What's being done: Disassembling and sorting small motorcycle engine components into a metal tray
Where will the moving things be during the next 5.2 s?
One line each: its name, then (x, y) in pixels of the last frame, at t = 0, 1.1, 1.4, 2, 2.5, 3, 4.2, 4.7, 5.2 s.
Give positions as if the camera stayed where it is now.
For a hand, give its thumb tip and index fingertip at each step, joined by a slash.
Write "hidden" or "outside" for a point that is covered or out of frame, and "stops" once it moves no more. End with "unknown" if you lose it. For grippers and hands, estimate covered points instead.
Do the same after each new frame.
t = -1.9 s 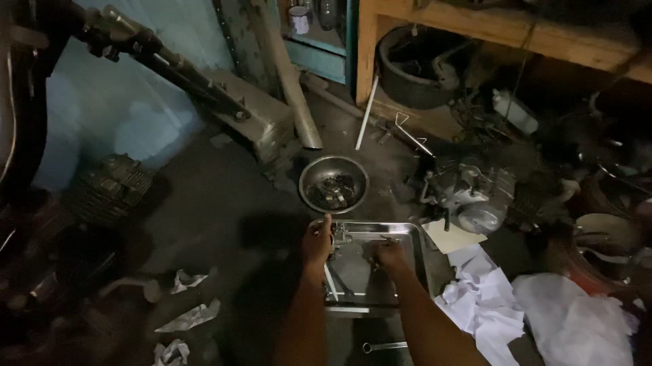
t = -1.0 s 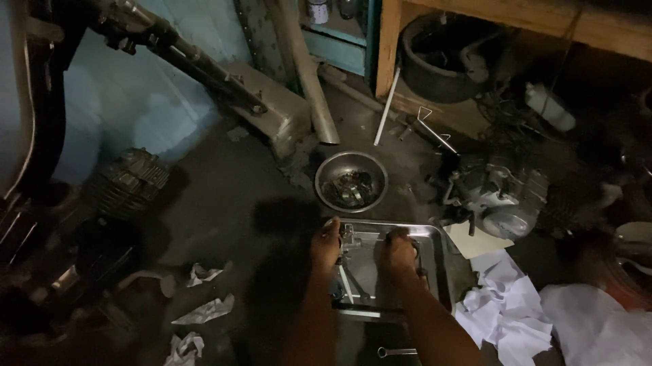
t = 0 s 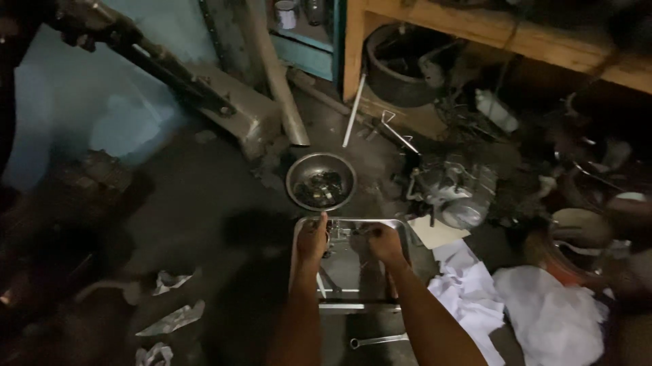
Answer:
metal carburetor body: (335, 233) (334, 232) (334, 233) (334, 233) (329, 234) (328, 231) (333, 235) (325, 233) (318, 232)
small steel wrench: (361, 232) (352, 237) (352, 238) (351, 238) (349, 238) (345, 235) (351, 234) (345, 232) (345, 230)
left hand: (324, 213)/(323, 228) (314, 209)/(319, 223) (314, 208)/(320, 224) (314, 209)/(321, 226) (309, 209)/(314, 224) (308, 208)/(318, 225) (328, 213)/(325, 228) (321, 224)/(316, 213) (315, 211)/(313, 224)
right hand: (369, 234)/(366, 227) (350, 240)/(348, 235) (351, 242)/(348, 234) (353, 242)/(349, 233) (350, 248)/(342, 236) (348, 241)/(345, 230) (352, 235)/(350, 230) (350, 235)/(349, 231) (368, 226)/(366, 225)

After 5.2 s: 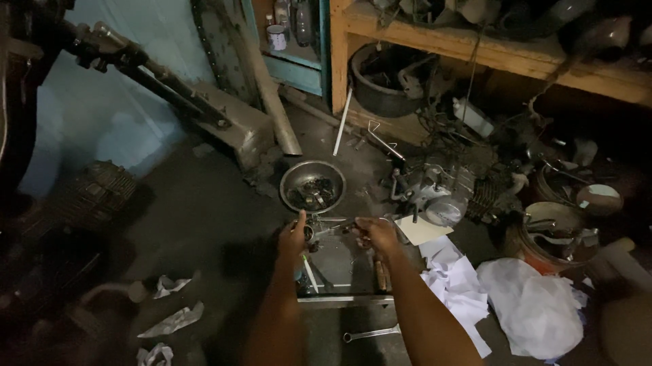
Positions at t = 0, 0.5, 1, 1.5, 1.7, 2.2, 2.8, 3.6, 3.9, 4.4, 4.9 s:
metal carburetor body: (312, 232) (312, 230) (310, 232) (315, 233) (318, 236) (320, 235) (323, 232) (331, 232) (334, 235) (338, 230) (340, 230)
small steel wrench: (337, 228) (341, 225) (348, 226) (356, 235) (355, 237) hidden hidden hidden hidden hidden hidden
left hand: (309, 212)/(308, 225) (304, 212)/(306, 228) (308, 211)/(304, 229) (305, 217)/(304, 229) (308, 215)/(313, 231) (312, 217)/(314, 230) (310, 211)/(312, 223) (339, 252)/(323, 210) (344, 252)/(316, 206) (317, 197)/(320, 217) (335, 207)/(333, 217)
right hand: (358, 223)/(357, 223) (358, 222)/(358, 219) (358, 231)/(359, 223) (359, 241)/(360, 239) (355, 243)/(358, 242) (351, 242)/(364, 244) (344, 226)/(347, 226) (346, 219)/(350, 218) (347, 211)/(350, 215) (348, 218)/(354, 218) (343, 216)/(352, 217)

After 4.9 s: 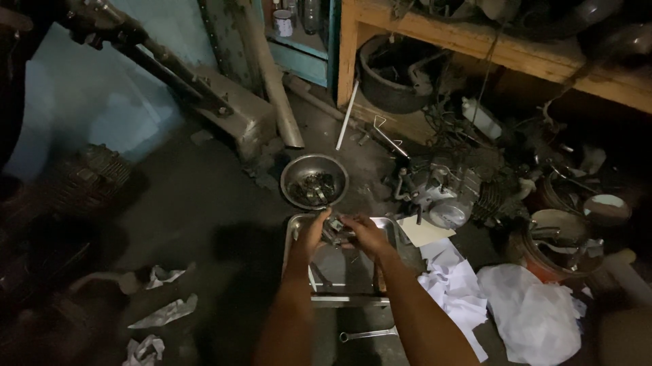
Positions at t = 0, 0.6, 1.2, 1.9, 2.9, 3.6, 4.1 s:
metal carburetor body: (335, 230) (327, 230) (318, 228) (305, 220) (305, 211) (304, 213) (301, 216)
wooden-handled screwdriver: (382, 279) (382, 279) (384, 281) (371, 219) (350, 224) (348, 227) (343, 226)
left hand: (331, 207)/(328, 216) (316, 247)/(318, 212) (312, 209)/(309, 218) (300, 204)/(293, 209) (304, 200)/(294, 202) (303, 204)/(288, 204) (298, 204)/(292, 207)
right hand: (338, 217)/(348, 218) (372, 229)/(374, 228) (380, 267)/(386, 261) (378, 225)/(378, 220) (350, 230)/(351, 225) (343, 234)/(357, 247) (336, 234)/(347, 228)

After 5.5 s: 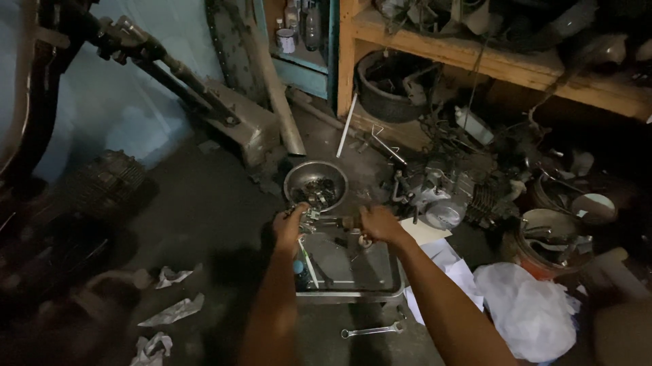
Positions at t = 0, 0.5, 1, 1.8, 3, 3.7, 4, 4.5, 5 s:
right hand: (356, 210)/(363, 223) (351, 222)/(356, 230) (354, 222)/(353, 207) (350, 220)/(353, 212) (348, 217)/(359, 196) (351, 216)/(359, 207) (344, 204)/(362, 215) (345, 213)/(352, 214) (355, 191)/(363, 194)

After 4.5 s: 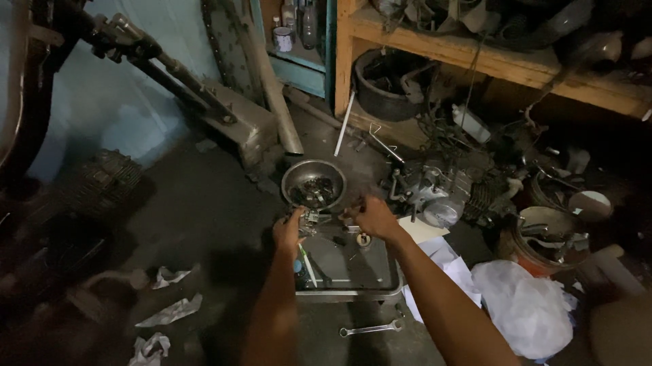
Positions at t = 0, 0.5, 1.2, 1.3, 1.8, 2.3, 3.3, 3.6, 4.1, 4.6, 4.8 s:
right hand: (342, 212)/(350, 213) (352, 190)/(361, 193) (357, 198)/(370, 208) (353, 203)/(364, 201) (351, 211)/(354, 206) (358, 204)/(366, 225) (346, 209)/(358, 217) (351, 214)/(359, 216) (352, 214)/(355, 209) (350, 219)/(359, 222) (341, 223)/(347, 220)

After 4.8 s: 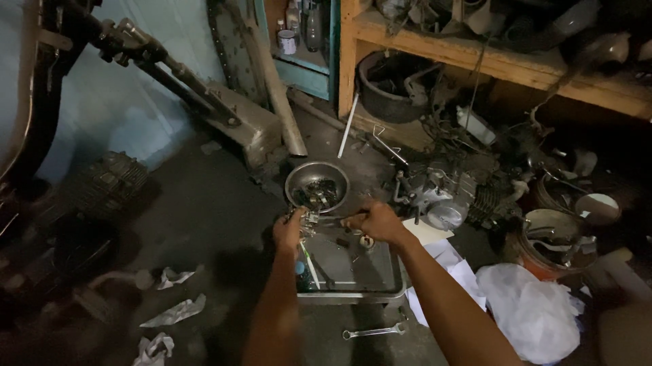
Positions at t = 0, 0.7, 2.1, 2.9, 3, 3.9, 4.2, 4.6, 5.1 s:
right hand: (344, 225)/(349, 222) (350, 223)/(363, 232) (348, 219)/(363, 234) (352, 218)/(358, 221) (352, 212)/(363, 228) (350, 227)/(360, 231) (353, 237)/(358, 228) (353, 234)/(363, 238) (355, 238)/(364, 237)

